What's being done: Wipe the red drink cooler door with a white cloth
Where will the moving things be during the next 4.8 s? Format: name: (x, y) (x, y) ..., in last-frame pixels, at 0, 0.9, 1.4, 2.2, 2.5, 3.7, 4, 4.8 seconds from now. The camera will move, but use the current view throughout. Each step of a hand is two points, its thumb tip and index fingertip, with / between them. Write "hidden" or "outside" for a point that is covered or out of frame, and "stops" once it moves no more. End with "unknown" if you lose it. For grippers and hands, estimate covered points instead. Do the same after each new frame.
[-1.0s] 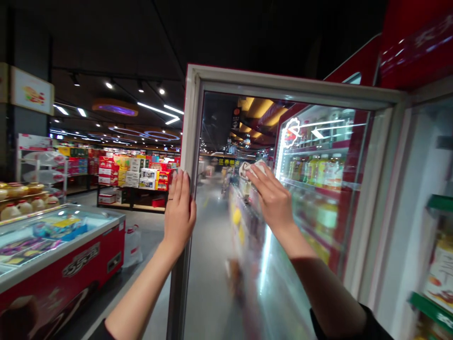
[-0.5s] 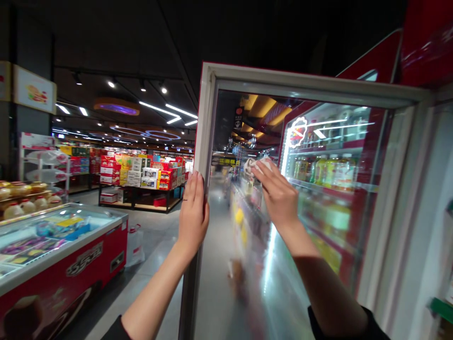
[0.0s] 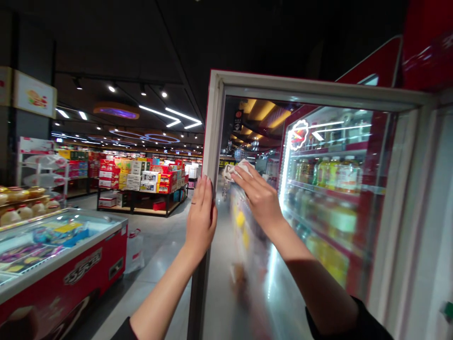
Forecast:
white cloth: (236, 171) (226, 164) (227, 174) (239, 190) (238, 185) (283, 190) (280, 188) (296, 193)
left hand: (209, 203)/(211, 179) (210, 202)/(210, 179) (211, 202)/(210, 180) (209, 203)/(210, 181) (209, 205)/(214, 186) (246, 232)/(261, 215) (245, 231)/(260, 216) (278, 234)/(290, 214)
right hand: (247, 183)/(226, 172) (233, 178)/(215, 168) (233, 190)/(214, 180) (249, 203)/(229, 192) (249, 198)/(230, 187) (291, 202)/(274, 192) (289, 201)/(271, 191) (307, 204)/(288, 194)

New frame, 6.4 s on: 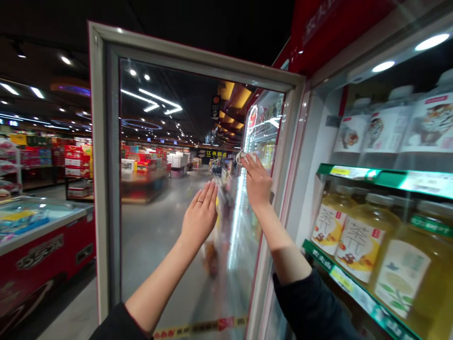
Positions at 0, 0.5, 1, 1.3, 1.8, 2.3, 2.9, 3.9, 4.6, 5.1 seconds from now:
white cloth: (244, 159) (260, 157) (263, 167) (265, 171) (266, 177) (261, 175) (237, 174) (214, 178) (199, 179) (190, 179)
left hand: (210, 204)/(219, 185) (211, 205)/(220, 185) (211, 205)/(220, 184) (213, 205)/(220, 184) (215, 205)/(220, 184) (212, 205)/(221, 185) (192, 211)/(211, 192) (142, 213)/(157, 195) (153, 202)/(162, 187) (141, 196)/(147, 181)
right hand: (251, 171)/(238, 160) (266, 172)/(255, 160) (269, 178)/(257, 167) (270, 183)/(260, 171) (271, 189)/(259, 177) (266, 190)/(254, 177) (245, 187)/(230, 174) (224, 192)/(210, 180) (208, 192)/(192, 180) (196, 189)/(182, 179)

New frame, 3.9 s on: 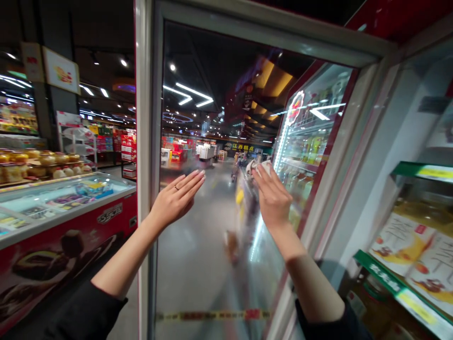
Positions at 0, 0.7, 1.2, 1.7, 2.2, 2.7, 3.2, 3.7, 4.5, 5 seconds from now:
white cloth: (256, 168) (240, 168) (229, 167) (214, 163) (203, 161) (192, 164) (190, 166) (192, 168) (198, 172) (210, 174)
left hand: (190, 193)/(206, 178) (195, 186)/(206, 172) (185, 179)/(193, 166) (176, 182)/(178, 167) (171, 190)/(173, 174) (175, 193)/(174, 176) (176, 193)/(185, 179) (173, 193)/(181, 178) (175, 193)/(177, 179) (192, 197)/(203, 185)
right hand: (266, 183)/(252, 169) (247, 182)/(233, 169) (235, 178)/(222, 167) (218, 169)/(212, 162) (202, 166)/(198, 161) (192, 168)/(189, 163) (191, 173)/(187, 167) (195, 175)/(191, 169) (200, 177)/(194, 172) (216, 181)/(209, 176)

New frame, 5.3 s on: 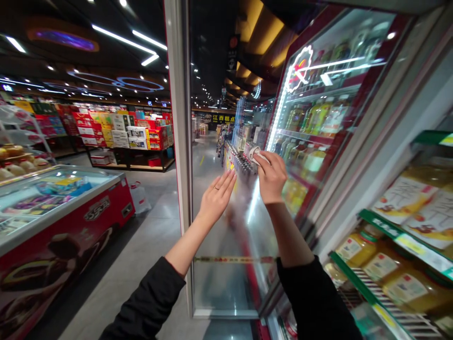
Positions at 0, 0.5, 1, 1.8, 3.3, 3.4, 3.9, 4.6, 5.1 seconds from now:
white cloth: (255, 154) (271, 155) (289, 157) (307, 167) (322, 169) (320, 167) (302, 169) (293, 173) (281, 174)
left hand: (224, 190)/(237, 174) (229, 193)/(244, 176) (249, 199)/(269, 186) (267, 199)/(290, 187) (262, 192)/(279, 179) (262, 192)/(279, 180) (262, 193)/(283, 181) (237, 203)/(256, 191) (210, 200)/(229, 190)
right hand: (259, 162)/(250, 158) (277, 162)/(267, 158) (293, 163)/(282, 159) (314, 171)/(302, 167) (324, 174)/(316, 170) (322, 172)/(314, 167) (307, 174)/(300, 170) (297, 177)/(290, 174) (285, 177)/(277, 173)

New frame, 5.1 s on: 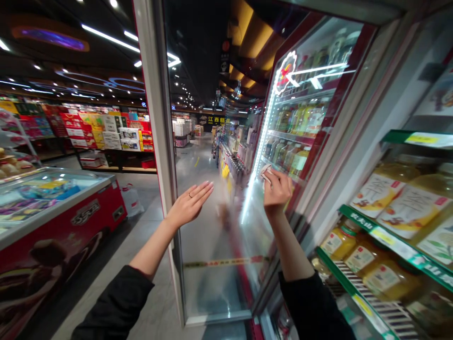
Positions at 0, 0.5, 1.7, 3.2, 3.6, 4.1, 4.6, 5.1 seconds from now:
white cloth: (265, 173) (262, 173) (196, 161) (195, 168) (219, 167) (232, 167) (249, 171) (265, 174)
left hand: (197, 200)/(214, 189) (188, 202)/(203, 190) (176, 193)/(169, 176) (181, 202)/(189, 188) (192, 201)/(199, 184) (211, 208)/(222, 193) (222, 211)/(233, 198) (238, 211)/(249, 198)
right hand: (269, 175)/(262, 172) (263, 176)/(257, 172) (200, 168)/(193, 164) (199, 174)/(191, 171) (224, 173)/(216, 170) (237, 174)/(228, 170) (253, 177)/(244, 174) (268, 180)/(259, 176)

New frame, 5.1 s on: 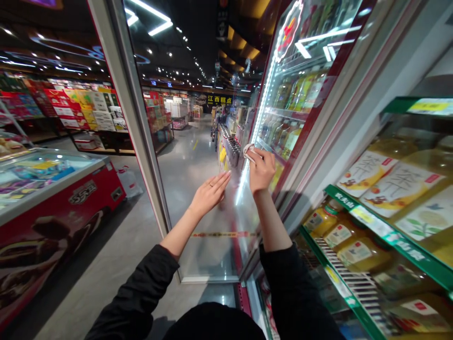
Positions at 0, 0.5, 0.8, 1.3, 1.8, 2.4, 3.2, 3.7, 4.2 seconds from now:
white cloth: (249, 151) (270, 157) (274, 165) (284, 166) (274, 173) (278, 167) (255, 173) (249, 169) (238, 172)
left hand: (221, 190)/(231, 177) (231, 193)/(240, 180) (232, 194)/(241, 180) (232, 194)/(241, 179) (232, 195)/(241, 179) (233, 195)/(241, 179) (232, 195)/(242, 180) (224, 199)/(233, 183) (187, 203)/(196, 191)
right hand: (252, 157)/(243, 154) (273, 161)/(265, 159) (279, 168)/(269, 166) (287, 170)/(278, 168) (280, 175)/(272, 173) (280, 174)/(272, 171) (260, 177)/(250, 176) (254, 174)/(244, 173) (242, 177)/(233, 175)

